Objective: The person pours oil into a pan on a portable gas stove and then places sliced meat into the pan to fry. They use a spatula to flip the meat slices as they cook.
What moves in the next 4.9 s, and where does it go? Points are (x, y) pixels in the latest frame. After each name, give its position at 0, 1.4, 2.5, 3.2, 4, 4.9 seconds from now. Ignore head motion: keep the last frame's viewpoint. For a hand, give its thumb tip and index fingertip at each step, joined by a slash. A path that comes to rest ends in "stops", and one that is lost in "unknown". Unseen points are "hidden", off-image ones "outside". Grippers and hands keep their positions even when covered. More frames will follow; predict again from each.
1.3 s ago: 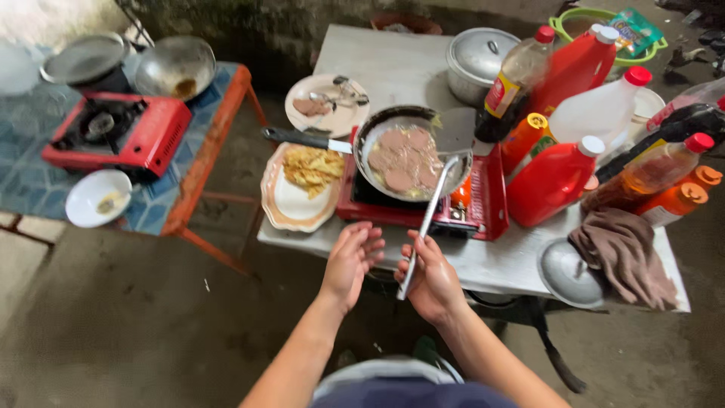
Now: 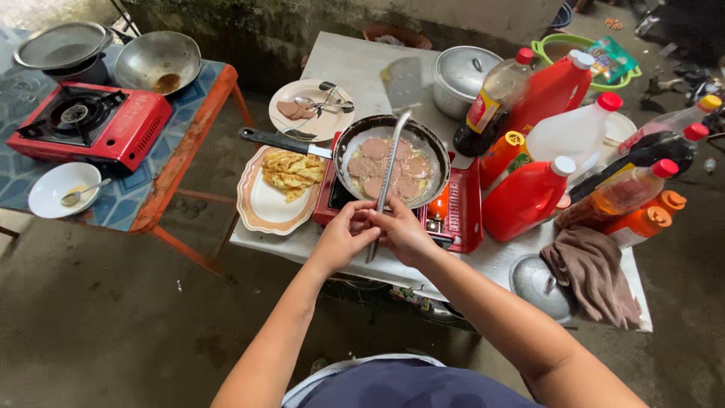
long metal spatula: (392, 159) (443, 140) (447, 130) (437, 139) (447, 135) (418, 148)
left hand: (377, 232)/(372, 205) (276, 226)/(277, 220) (278, 226)/(280, 222) (276, 225)/(278, 221) stops
right hand: (374, 212)/(370, 204) (487, 185)/(473, 158) (484, 190)/(471, 159) (481, 193)/(466, 165) (484, 196)/(471, 163) (460, 200)/(444, 172)

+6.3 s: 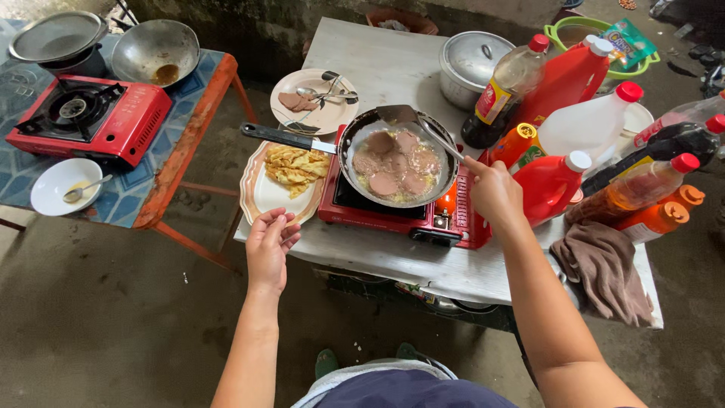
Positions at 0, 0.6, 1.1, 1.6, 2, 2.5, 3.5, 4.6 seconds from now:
long metal spatula: (434, 136) (459, 126) (474, 125) (463, 128) (439, 136) (460, 133) (463, 137) (443, 147)
right hand: (479, 179)/(467, 159) (493, 172)/(486, 151) (508, 172)/(502, 152) (502, 173)/(495, 154) (479, 171)/(473, 156) (500, 171)/(493, 153) (505, 172)/(497, 156) (498, 174)/(489, 158)

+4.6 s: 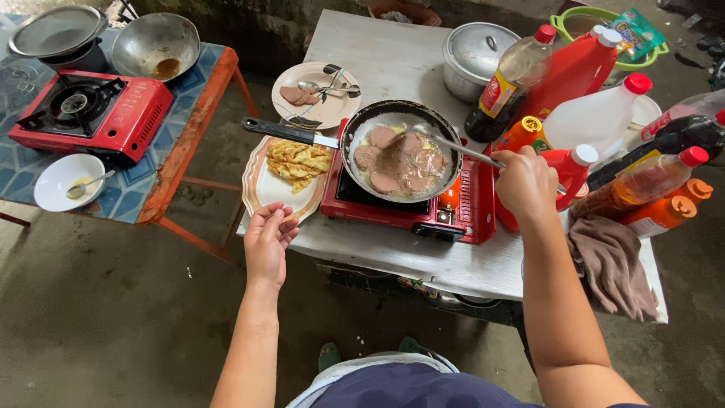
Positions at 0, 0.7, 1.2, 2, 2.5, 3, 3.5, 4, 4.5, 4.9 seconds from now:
long metal spatula: (446, 144) (444, 142) (460, 142) (434, 158) (436, 150) (427, 151) (455, 141) (447, 142) (462, 143) (462, 128)
right hand: (502, 171)/(494, 155) (497, 169)/(489, 149) (517, 173)/(505, 155) (497, 181)/(490, 165) (505, 170)/(495, 159) (492, 171)/(480, 160) (516, 167)/(506, 153) (497, 170)/(492, 156) (518, 175)/(512, 156) (506, 170)/(504, 160)

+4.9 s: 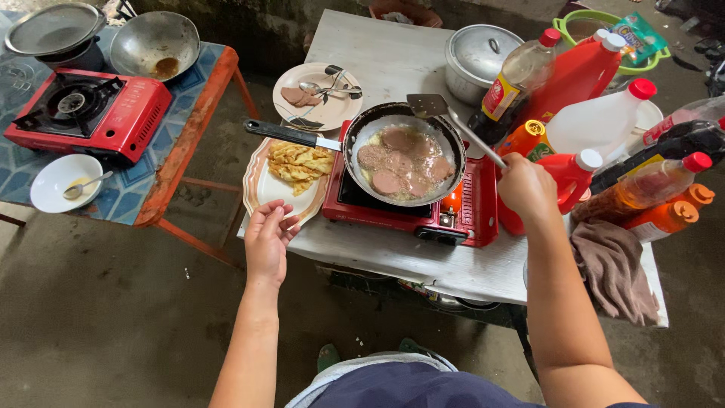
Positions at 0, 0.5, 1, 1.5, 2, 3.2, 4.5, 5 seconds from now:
long metal spatula: (463, 128) (442, 139) (448, 136) (444, 153) (454, 169) (464, 178) (485, 152) (475, 161)
right hand: (508, 171)/(506, 161) (488, 171)/(483, 164) (497, 169)/(492, 160) (504, 179)/(495, 164) (525, 194)/(515, 180) (539, 201)/(532, 187) (544, 193)/(544, 178) (538, 199)/(538, 188)

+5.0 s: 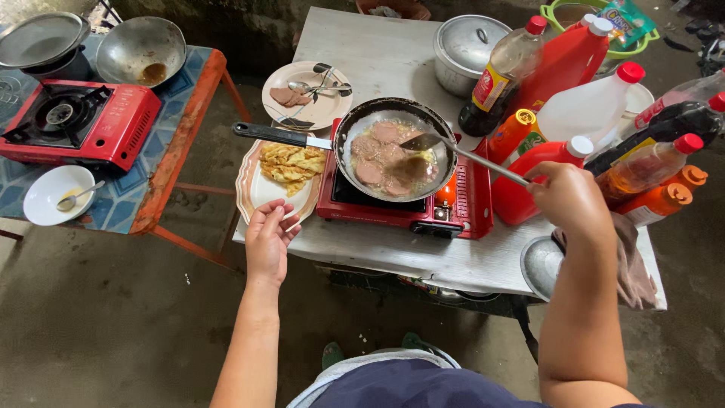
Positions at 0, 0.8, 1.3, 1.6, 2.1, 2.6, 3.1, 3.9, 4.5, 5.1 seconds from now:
long metal spatula: (467, 154) (446, 108) (463, 159) (449, 197) (473, 190) (445, 206) (497, 152) (467, 162) (451, 178) (422, 185)
left hand: (277, 209)/(280, 204) (285, 193)/(292, 187) (278, 196)/(287, 192) (274, 205)/(282, 201) (278, 210)/(285, 205) (307, 214)/(314, 209) (317, 211)/(322, 208) (314, 209)/(319, 205) (303, 210)/(309, 207) (284, 218)/(290, 214)
right hand: (532, 189)/(530, 178) (460, 187)/(459, 186) (447, 228)/(450, 223) (448, 233)/(448, 231) (452, 238)/(450, 242) (456, 254)/(450, 259) (472, 243)/(470, 244) (462, 229)/(456, 238) (456, 224)/(459, 225) (464, 221)/(464, 211)

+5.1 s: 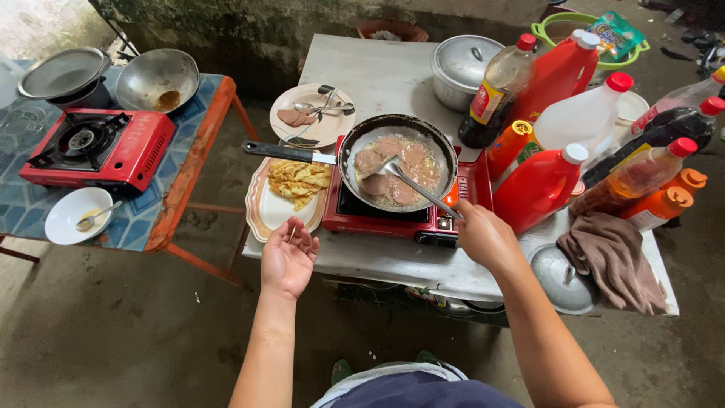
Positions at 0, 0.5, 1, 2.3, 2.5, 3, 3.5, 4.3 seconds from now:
long metal spatula: (417, 188) (430, 175) (433, 194) (452, 182) (461, 189) (448, 183) (444, 183) (456, 176)
right hand: (459, 221)/(459, 212) (473, 207)/(470, 196) (490, 221)/(482, 204) (503, 215)/(501, 200) (520, 222)/(515, 203) (499, 215)/(497, 203) (494, 213)/(492, 210) (504, 211)/(507, 201)

